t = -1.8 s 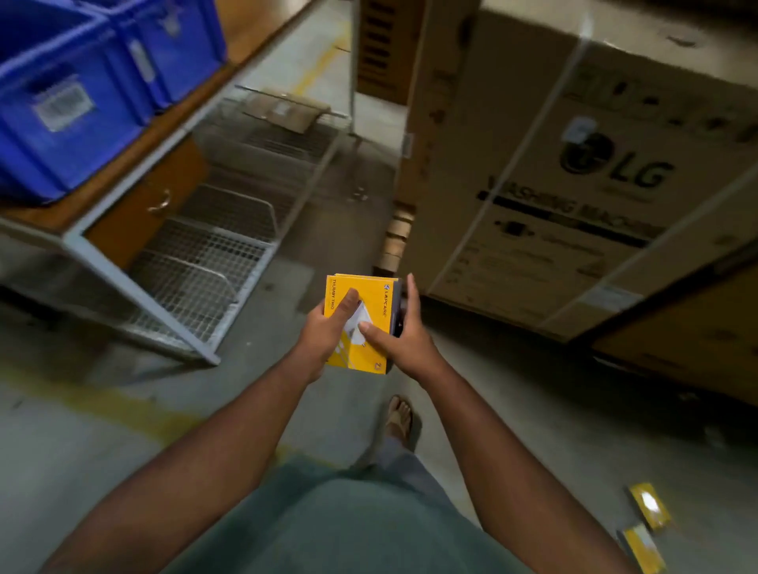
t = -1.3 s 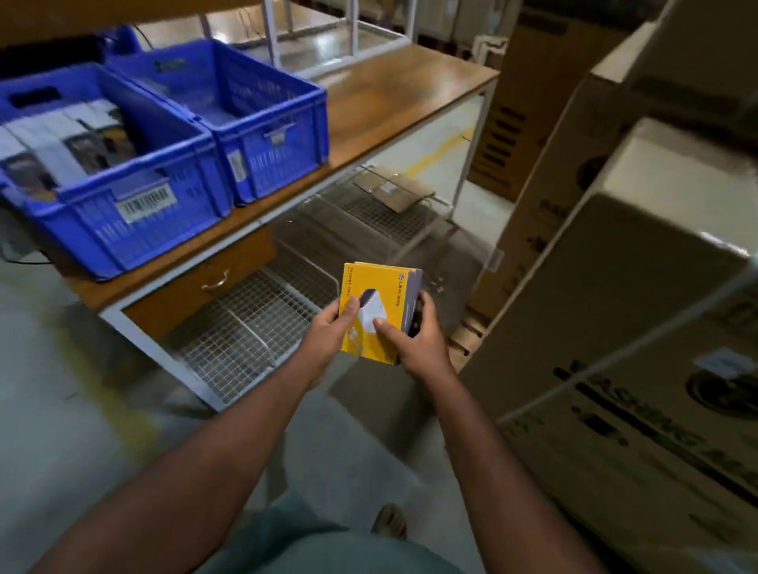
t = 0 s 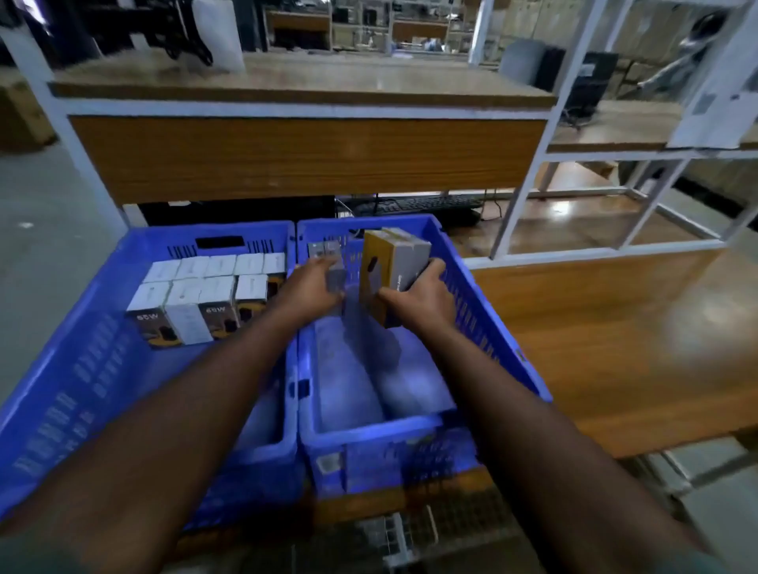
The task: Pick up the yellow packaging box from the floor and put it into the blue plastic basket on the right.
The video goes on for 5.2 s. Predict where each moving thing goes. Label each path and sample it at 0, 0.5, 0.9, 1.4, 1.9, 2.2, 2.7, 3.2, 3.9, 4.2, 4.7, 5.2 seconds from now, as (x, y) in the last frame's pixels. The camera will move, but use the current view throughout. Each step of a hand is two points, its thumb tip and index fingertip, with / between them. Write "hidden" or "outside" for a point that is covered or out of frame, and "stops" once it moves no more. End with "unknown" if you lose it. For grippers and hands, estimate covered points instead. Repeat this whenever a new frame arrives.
pair of yellow packaging boxes: (392, 272) (362, 267) (357, 271) (358, 274) (358, 268) (360, 264) (354, 268) (354, 268) hidden hidden hidden hidden
left hand: (343, 293)/(336, 256) (352, 287)/(337, 244) (349, 277)/(343, 252) (355, 286)/(350, 243) (353, 282)/(348, 243) (351, 289)/(343, 235) (342, 266)/(339, 245) (205, 352)/(184, 317) unknown
right hand: (376, 289)/(419, 273) (355, 281)/(380, 281) (352, 299)/(361, 280) (355, 303)/(369, 275) (354, 286)/(357, 281) (343, 287)/(386, 257) (368, 258)/(368, 242) (223, 315)/(218, 316) unknown

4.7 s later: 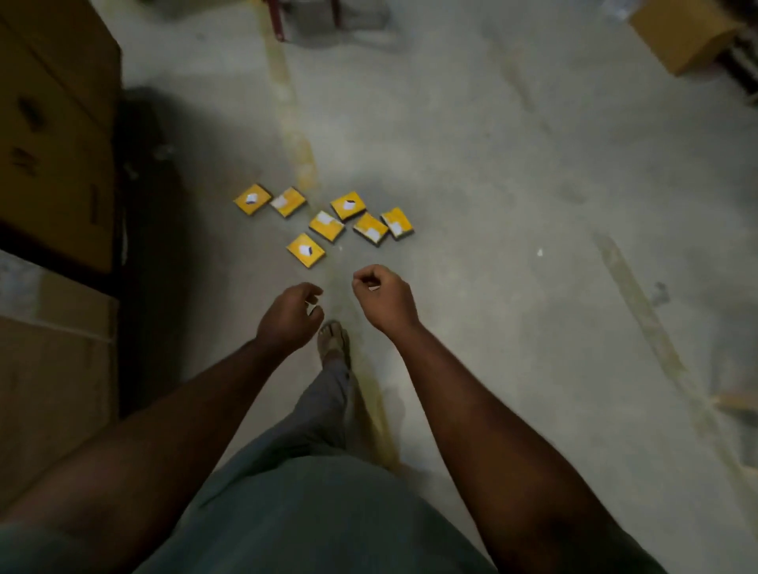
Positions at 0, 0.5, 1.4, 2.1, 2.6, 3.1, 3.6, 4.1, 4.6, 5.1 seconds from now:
yellow packaging box: (371, 228) (371, 228) (369, 223) (375, 229) (366, 230) (323, 173) hidden hidden hidden hidden
yellow packaging box: (397, 222) (397, 222) (392, 215) (400, 229) (382, 223) (338, 162) (325, 205) (364, 454) outside outside
left hand: (319, 311)/(318, 294) (340, 184)/(338, 181) (373, 219)/(369, 232) (376, 226)/(370, 233) (368, 225)/(370, 228) (315, 141)/(332, 150) (306, 190)/(316, 197) (369, 509)/(345, 514) outside unknown
right hand: (356, 282)/(356, 280) (381, 148)/(381, 148) (389, 218)/(400, 207) (396, 223)/(405, 223) (381, 210)/(385, 212) (331, 137)/(336, 143) (319, 183)/(298, 185) (352, 464)/(298, 465) outside unknown

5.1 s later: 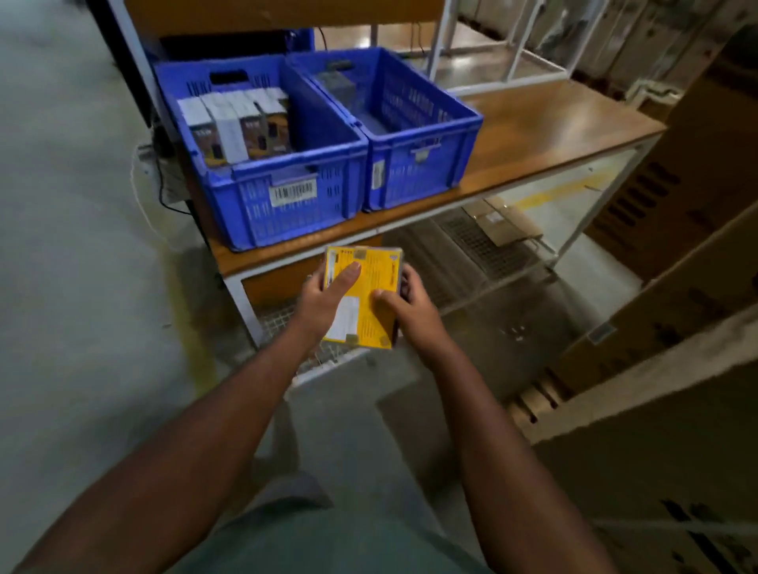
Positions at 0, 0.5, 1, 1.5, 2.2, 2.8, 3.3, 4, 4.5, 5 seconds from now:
yellow packaging box: hidden hidden (378, 42) (356, 72) (349, 81) (348, 84) (351, 78) (353, 87) (353, 87) hidden
yellow packaging box: (361, 296) (368, 87) (393, 46) (367, 68) (362, 82) (361, 86) (363, 80) (364, 86) (364, 86) hidden
left hand: (357, 268)/(356, 267) (361, 51)/(359, 57) (344, 75)/(335, 64) (354, 101)/(339, 73) (359, 96)/(346, 70) (361, 100)/(354, 71) (363, 97)/(355, 70) (354, 85)/(346, 74) (408, 90)/(413, 89) (487, 360)/(496, 359)
right hand: (375, 296)/(388, 268) (375, 82)/(401, 65) (377, 46)/(404, 37) (356, 88)/(375, 79) (350, 106)/(368, 83) (350, 113)/(366, 91) (353, 103)/(367, 76) (372, 91)/(375, 73) (438, 77)/(434, 77) (515, 386)/(513, 378)

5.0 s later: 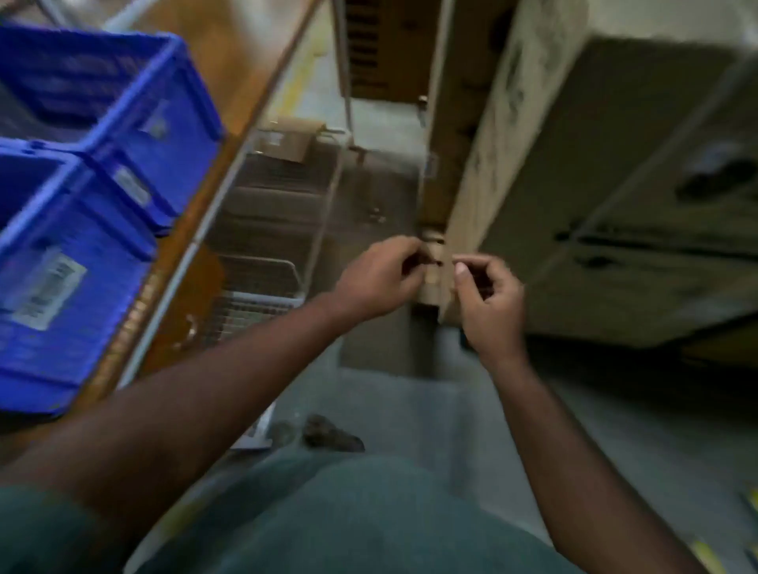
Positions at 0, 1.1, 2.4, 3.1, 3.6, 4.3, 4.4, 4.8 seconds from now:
left hand: (421, 270)/(425, 263) outside outside/(675, 557) outside outside outside outside outside
right hand: (460, 270)/(454, 265) outside outside outside outside outside outside outside

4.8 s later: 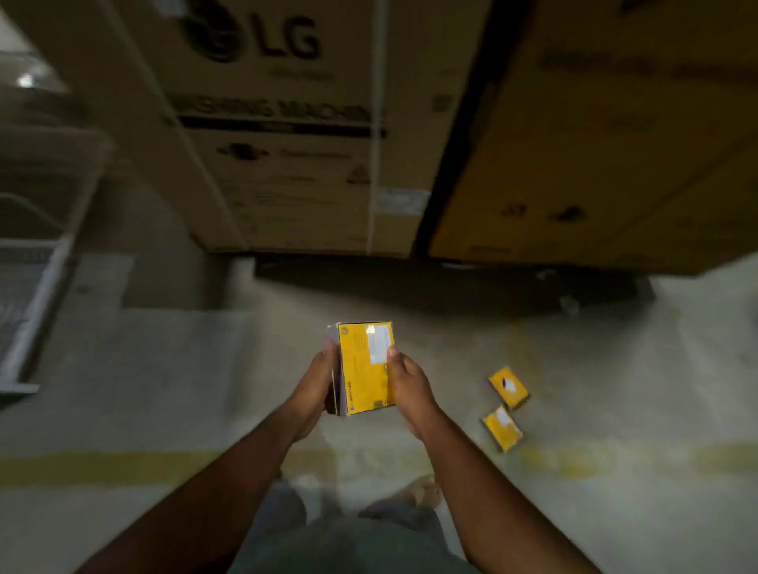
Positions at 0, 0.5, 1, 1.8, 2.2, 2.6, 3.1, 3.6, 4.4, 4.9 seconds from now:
yellow packaging box: (335, 370) outside outside outside outside outside outside outside outside outside
yellow packaging box: (366, 367) (46, 307) outside outside outside outside outside outside outside outside
left hand: (337, 337)/(357, 350) outside outside outside outside outside outside outside outside outside
right hand: (383, 349)/(372, 363) (35, 286)/(53, 299) outside outside outside outside outside outside outside outside

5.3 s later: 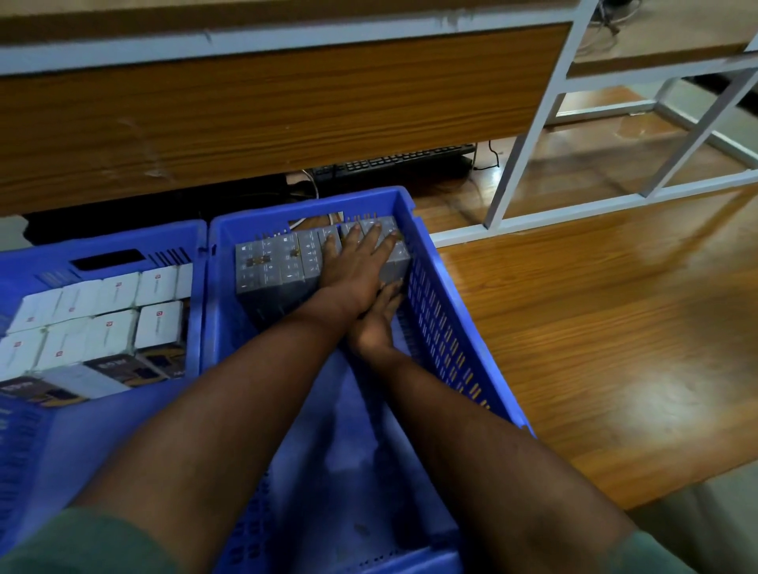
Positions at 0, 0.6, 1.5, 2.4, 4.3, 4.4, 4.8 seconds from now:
left hand: (389, 276)/(391, 229) (351, 291)/(350, 281) outside unknown
right hand: (369, 298)/(396, 292) (358, 322)/(377, 310) unknown

